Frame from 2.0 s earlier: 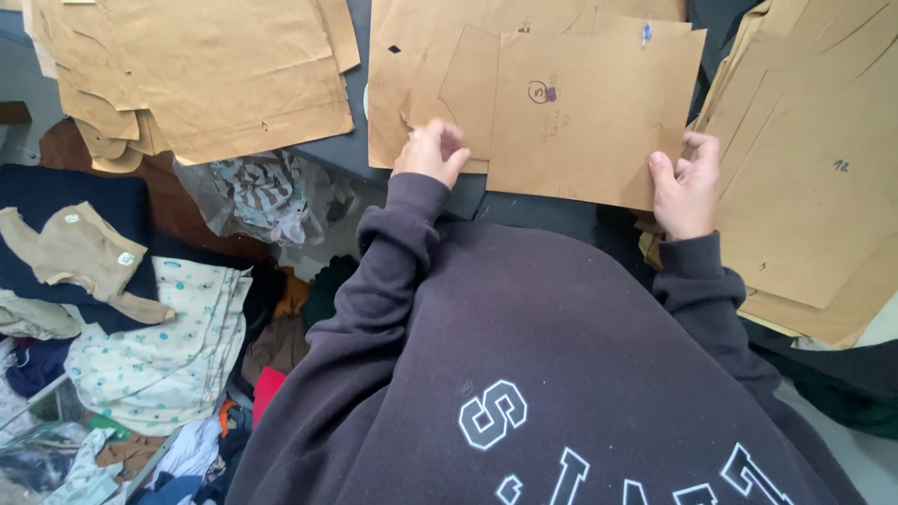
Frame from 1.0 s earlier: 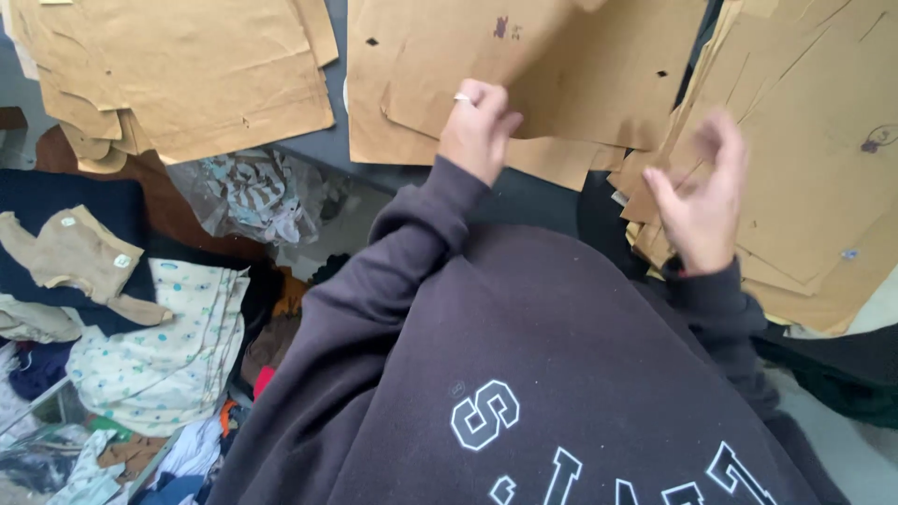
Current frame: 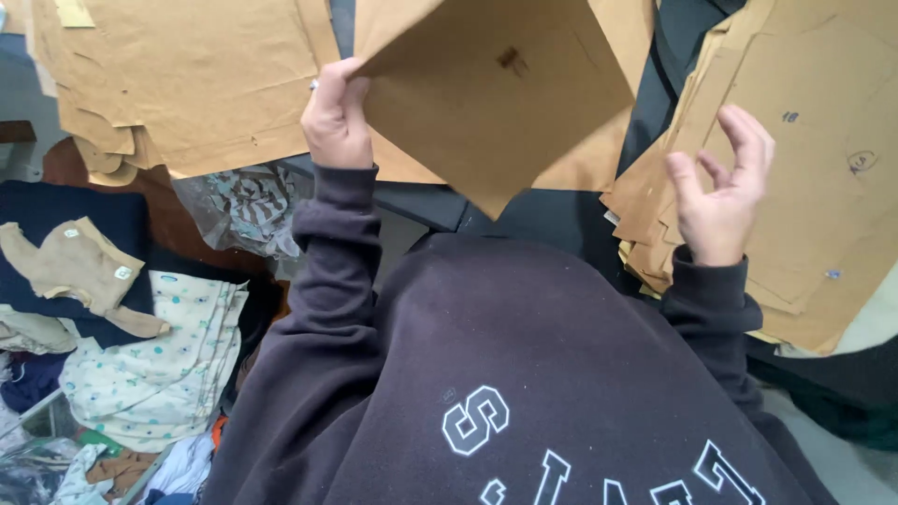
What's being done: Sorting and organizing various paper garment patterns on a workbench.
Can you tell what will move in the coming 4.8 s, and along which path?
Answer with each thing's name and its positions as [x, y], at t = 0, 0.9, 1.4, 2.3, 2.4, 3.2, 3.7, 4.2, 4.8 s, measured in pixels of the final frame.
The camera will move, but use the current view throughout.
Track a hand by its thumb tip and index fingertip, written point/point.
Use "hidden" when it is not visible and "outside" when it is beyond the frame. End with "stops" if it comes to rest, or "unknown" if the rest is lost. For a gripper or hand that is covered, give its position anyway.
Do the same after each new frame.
brown paper pattern marked 24: [498, 91] [601, 121] [788, 119] [791, 178] stops
tapered brown paper pattern: hidden [503, 223] [568, 118] hidden hidden hidden hidden hidden hidden
large rectangular brown paper pattern with diamond cutout: [596, 154] [596, 154] [596, 154] [596, 154] [596, 154] [520, 86] [505, 134] [520, 165] [523, 164]
left hand: [358, 84]/[362, 60] [482, 137]/[488, 123] [498, 147]/[499, 121] [385, 114]/[349, 81] [390, 109]/[362, 83] [385, 108]/[375, 96] [378, 177]/[363, 154] [381, 209]/[363, 191] [378, 207]/[360, 189]
right hand: [688, 155]/[733, 115] [674, 142]/[695, 117] [695, 159]/[675, 125] [797, 195]/[847, 182] [735, 185]/[765, 155] [637, 153]/[658, 128] [629, 160]/[636, 151] [649, 190]/[655, 178] [646, 185]/[654, 176]

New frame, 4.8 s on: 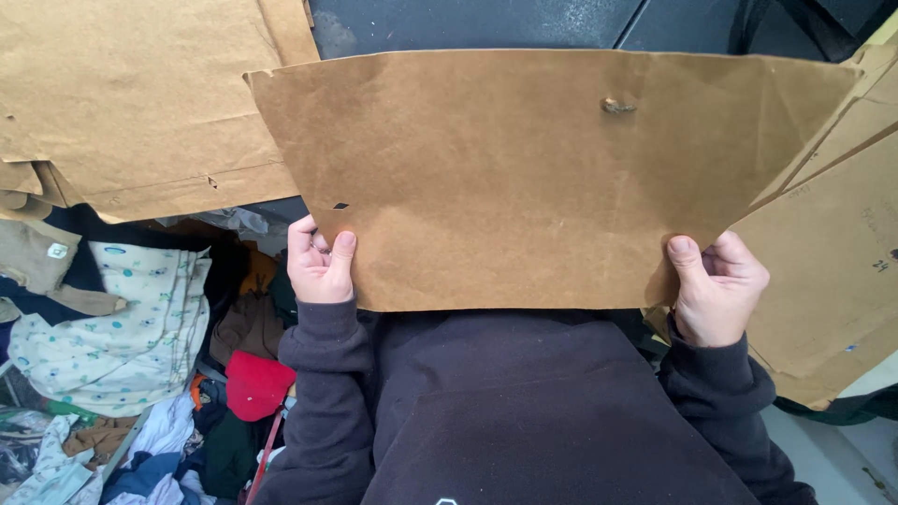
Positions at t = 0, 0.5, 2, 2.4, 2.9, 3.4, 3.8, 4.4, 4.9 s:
large rectangular brown paper pattern with diamond cutout: [526, 182] [524, 189] [505, 182] [361, 230] [234, 308] [214, 341] [221, 442] [363, 417] [500, 193]
left hand: [350, 239]/[325, 214] [345, 242]/[318, 220] [332, 239]/[309, 217] [309, 312]/[290, 306] [225, 387]/[228, 380] [236, 365]/[223, 363] [184, 371]/[172, 374] [193, 266]/[174, 277] [389, 250]/[386, 233]
right hand: [674, 241]/[684, 228] [674, 238]/[680, 227] [666, 227]/[672, 213] [522, 190]/[529, 194] [273, 242]/[292, 240] [321, 277]/[322, 276] [338, 318]/[340, 325] [517, 287]/[530, 291] [611, 182]/[632, 158]

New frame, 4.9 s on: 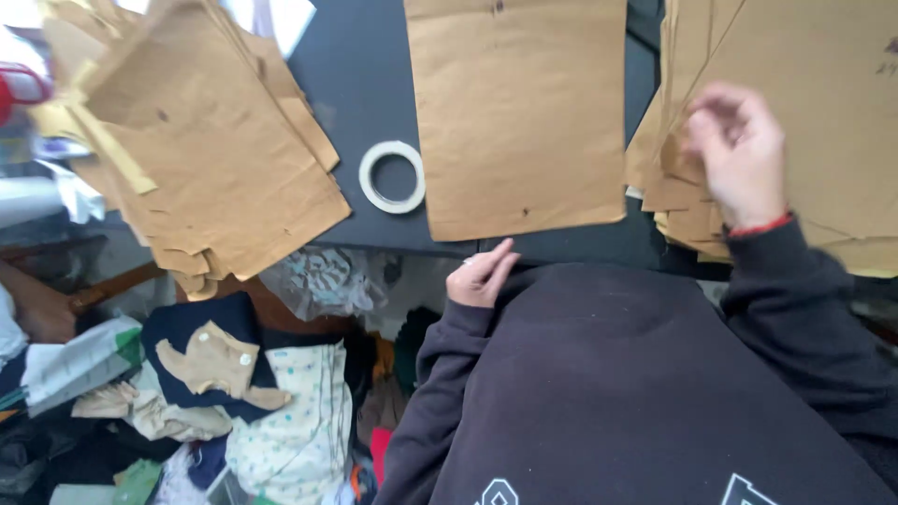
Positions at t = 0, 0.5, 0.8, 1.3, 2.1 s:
large rectangular brown paper pattern with diamond cutout: [519, 91] [519, 91] [519, 91] [519, 91] [252, 217]
left hand: [504, 257]/[498, 243] [535, 263]/[537, 254] [530, 262]/[533, 254] [479, 239]/[465, 214] [268, 275]/[263, 268]
right hand: [703, 120]/[716, 88] [662, 188]/[657, 172] [655, 196]/[653, 174] [663, 190]/[677, 152] [624, 203]/[616, 178]

